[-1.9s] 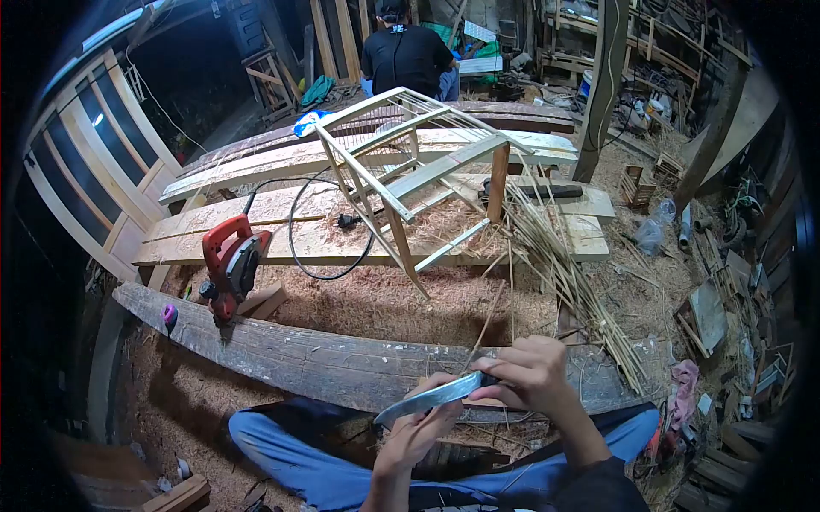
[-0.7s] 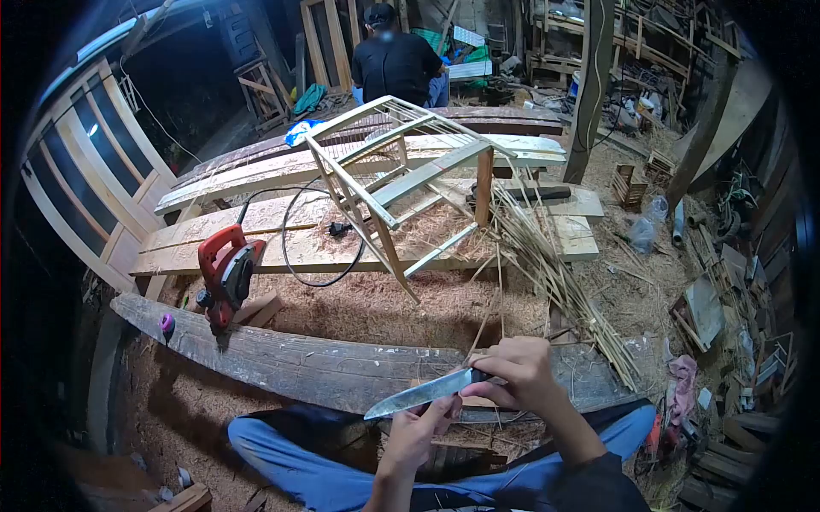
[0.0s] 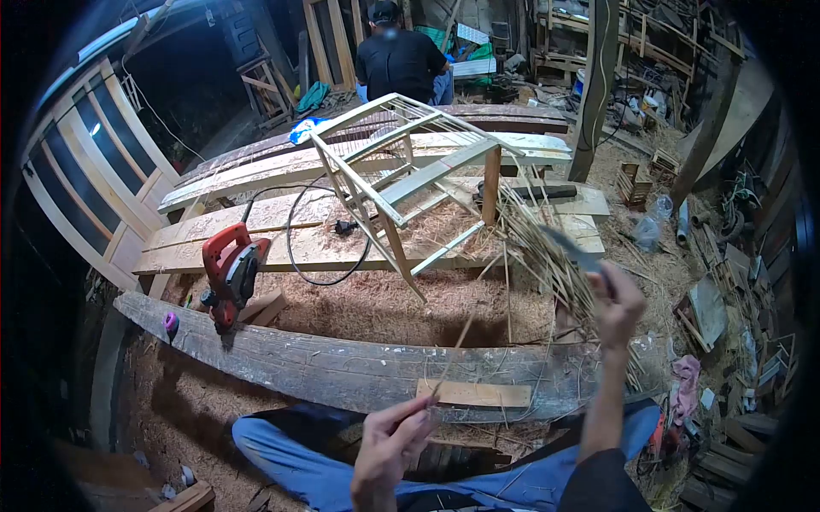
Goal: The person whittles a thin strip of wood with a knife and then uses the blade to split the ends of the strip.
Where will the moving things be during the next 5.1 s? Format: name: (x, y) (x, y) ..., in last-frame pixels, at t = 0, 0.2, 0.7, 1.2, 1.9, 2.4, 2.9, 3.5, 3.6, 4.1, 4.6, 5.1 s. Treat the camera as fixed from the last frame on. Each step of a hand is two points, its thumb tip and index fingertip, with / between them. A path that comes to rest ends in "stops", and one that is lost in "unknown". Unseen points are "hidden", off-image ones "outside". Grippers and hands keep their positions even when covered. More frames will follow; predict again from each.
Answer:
large knife with black handle: (583, 260) (508, 334) (446, 392) (502, 337) (510, 313) (559, 284) (552, 286) (535, 294) (531, 296) (517, 308) (451, 354) (433, 389)
thin wooden strip: (455, 351) (429, 322) (481, 333) (430, 326) (463, 362) (473, 357) (533, 318) (521, 317) (519, 318) (514, 310) (465, 294) (476, 308)
left hand: (422, 404)/(436, 391) (413, 383)/(419, 358) (453, 395)/(455, 372) (418, 377)/(425, 354) (444, 387)/(449, 363) (429, 381)/(428, 372) (431, 380)/(432, 377) (445, 388)/(452, 382) (450, 390)/(458, 382) (458, 387)/(465, 385) (433, 372)/(440, 365) (438, 389)/(437, 374)
right hand: (586, 279)/(589, 277) (525, 342)/(540, 323) (466, 394)/(485, 372) (518, 345)/(534, 323) (506, 332)/(519, 326) (533, 312)/(532, 317) (528, 316)/(527, 321) (510, 320)/(510, 327) (507, 322)/(507, 328) (498, 327)/(498, 328) (462, 368)/(472, 345) (454, 396)/(461, 366)

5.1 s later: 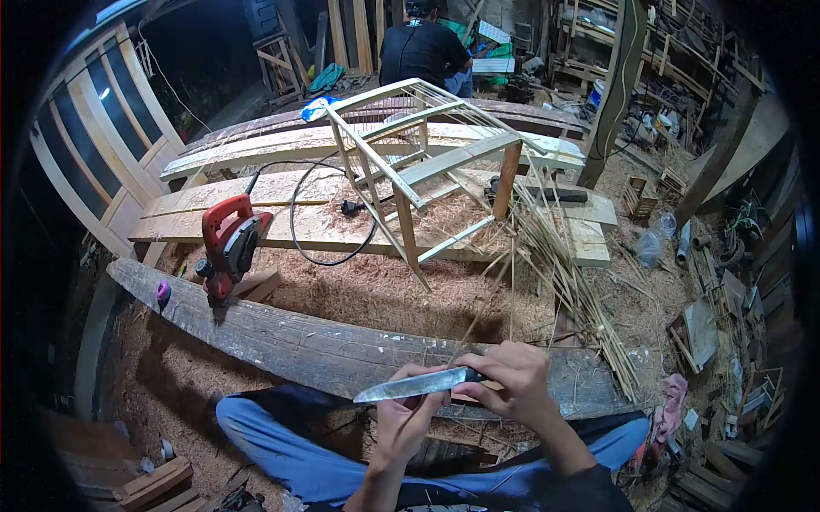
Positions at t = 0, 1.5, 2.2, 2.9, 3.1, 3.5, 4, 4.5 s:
large knife with black handle: (436, 381) (444, 395) (462, 387) (503, 338) (459, 373) (441, 381) (443, 387) (453, 390)
thin wooden strip: (487, 301) (515, 265) (519, 272) (525, 278) (505, 259) (487, 266) (511, 288) (506, 289)
left hand: (441, 381)/(441, 366) (456, 391)/(456, 379) (454, 397)/(456, 378) (454, 381)/(465, 369) (456, 385)/(465, 370) (448, 385)/(452, 366) (454, 383)/(453, 372) (458, 391)/(458, 376)
right hand: (457, 390)/(466, 360) (467, 397)/(476, 367) (483, 391)/(497, 358) (523, 345)/(544, 320) (480, 378)/(495, 351) (463, 386)/(474, 358) (462, 391)/(473, 361) (473, 395)/(485, 364)

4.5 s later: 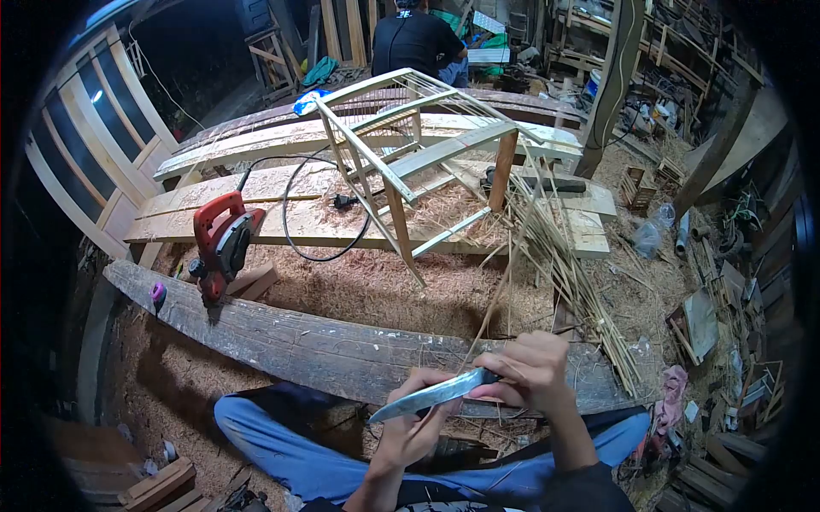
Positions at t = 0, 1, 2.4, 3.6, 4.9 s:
large knife with black handle: (448, 390) (531, 299) (415, 380) (436, 354) (412, 350)
thin wooden strip: (502, 284) (464, 270) (465, 293) (472, 300) (456, 312)
left hand: (454, 391)/(454, 376) (436, 369)/(448, 358) (399, 394)/(407, 380) (414, 365)/(421, 353) (399, 349)/(401, 347)
right hand: (469, 395)/(481, 362) (541, 312)/(560, 296) (420, 384)/(438, 369) (440, 366)/(460, 343) (412, 360)/(438, 340)

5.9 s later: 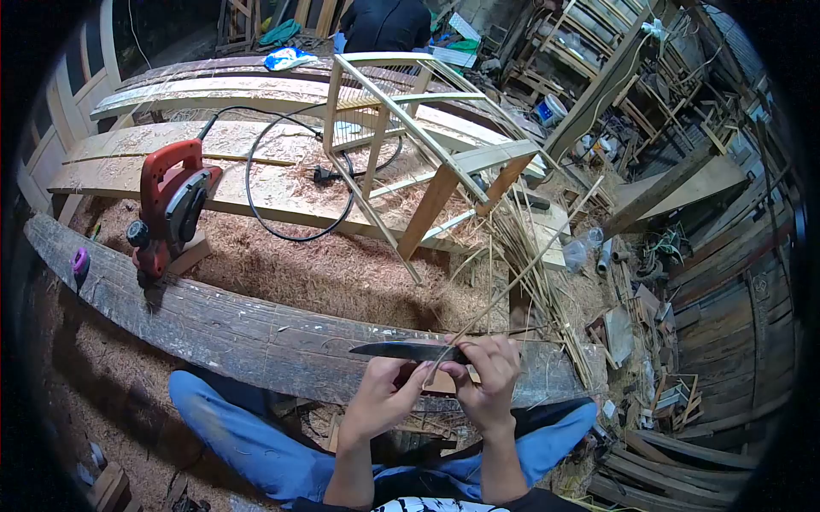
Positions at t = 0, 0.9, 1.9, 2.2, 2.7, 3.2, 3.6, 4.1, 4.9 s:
large knife with black handle: (429, 352) (457, 329) (454, 341) (455, 343) (447, 349) (477, 329) (475, 333) (519, 321) (515, 337)
thin wooden strip: (505, 292) (497, 292) (457, 329) (457, 331) (458, 345) (475, 337) (463, 337) (499, 323) (495, 342)
left hand: (429, 363)/(434, 361) (424, 362)/(430, 350) (441, 363)/(448, 350) (438, 362)/(444, 356) (439, 370)/(449, 348) (445, 371)/(452, 341) (455, 363)/(459, 340) (496, 331)/(500, 335) (492, 353)/(496, 351)
right hand: (436, 362)/(455, 339) (465, 340)/(481, 319) (460, 354)/(475, 328) (460, 357)/(474, 330) (457, 359)/(476, 337) (481, 338)/(497, 318) (490, 345)/(503, 318) (529, 331)/(536, 305) (528, 342)/(536, 316)

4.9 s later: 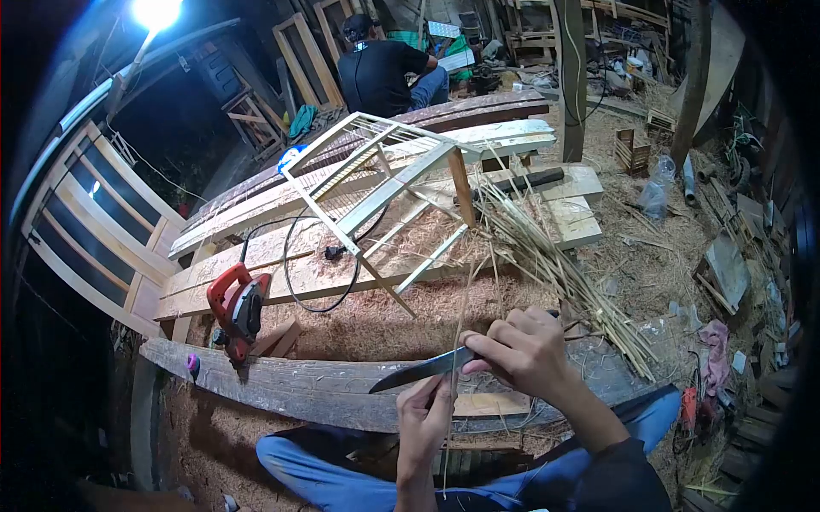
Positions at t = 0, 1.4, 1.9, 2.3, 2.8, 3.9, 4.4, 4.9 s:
large knife with black handle: (441, 364) (455, 332) (440, 357) (437, 380) (464, 349) (435, 390) (520, 294) (449, 385)
thin wooden strip: (454, 366) (432, 370) (439, 379) (455, 387) (488, 388) (468, 305) (420, 356) (412, 298)
left hand: (448, 378)/(458, 375) (417, 337)/(420, 335) (418, 348)/(423, 335) (412, 350)/(421, 335) (473, 380)/(480, 362) (435, 393)/(440, 390) (409, 390)/(414, 377) (417, 385)/(416, 371)
right hand: (466, 365)/(470, 335) (478, 341)/(486, 317) (461, 371)/(470, 346) (458, 392)/(459, 374) (469, 357)/(473, 355) (459, 394)/(465, 365) (529, 309)/(550, 287) (465, 387)/(478, 358)

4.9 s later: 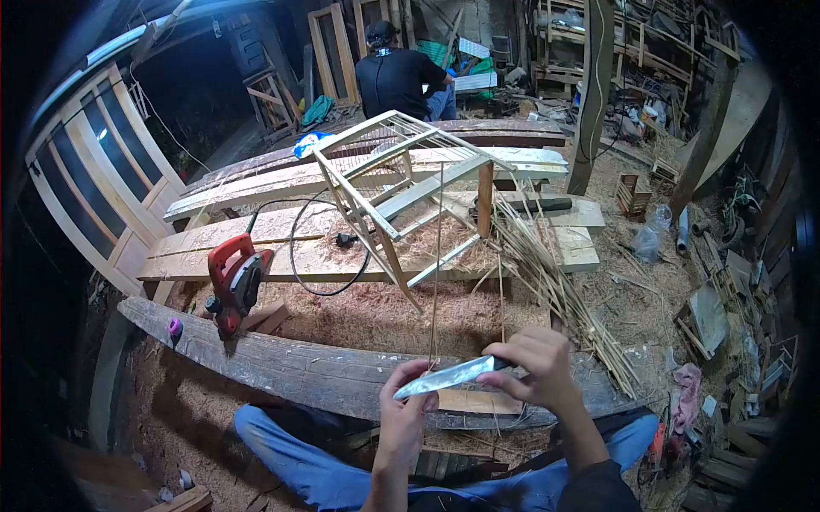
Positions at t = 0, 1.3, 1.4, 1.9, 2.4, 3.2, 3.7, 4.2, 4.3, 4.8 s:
large knife with black handle: (464, 372) (497, 331) (506, 322) (481, 339) (454, 368) (485, 344) (494, 331) (458, 358) (453, 361) (537, 285)
thin wooden strip: (436, 288) (497, 325) (490, 320) (449, 345) (434, 372) (461, 346) (384, 358) (465, 366) (474, 353) (431, 341)
left hand: (429, 372)/(429, 359) (439, 384)/(442, 377) (429, 382)/(433, 374) (428, 377)/(433, 369) (432, 377)/(444, 381) (438, 376)/(446, 365) (387, 360)/(393, 344) (449, 380)/(456, 361) (454, 381)/(460, 364) (400, 382)/(405, 360)
right hand: (479, 375)/(493, 350) (510, 339)/(536, 316) (515, 332)/(542, 311) (490, 347)/(510, 323) (470, 372)/(484, 347) (498, 348)/(518, 325) (503, 341)/(525, 317) (475, 363)/(490, 338) (472, 367)/(486, 343) (543, 299)/(565, 286)

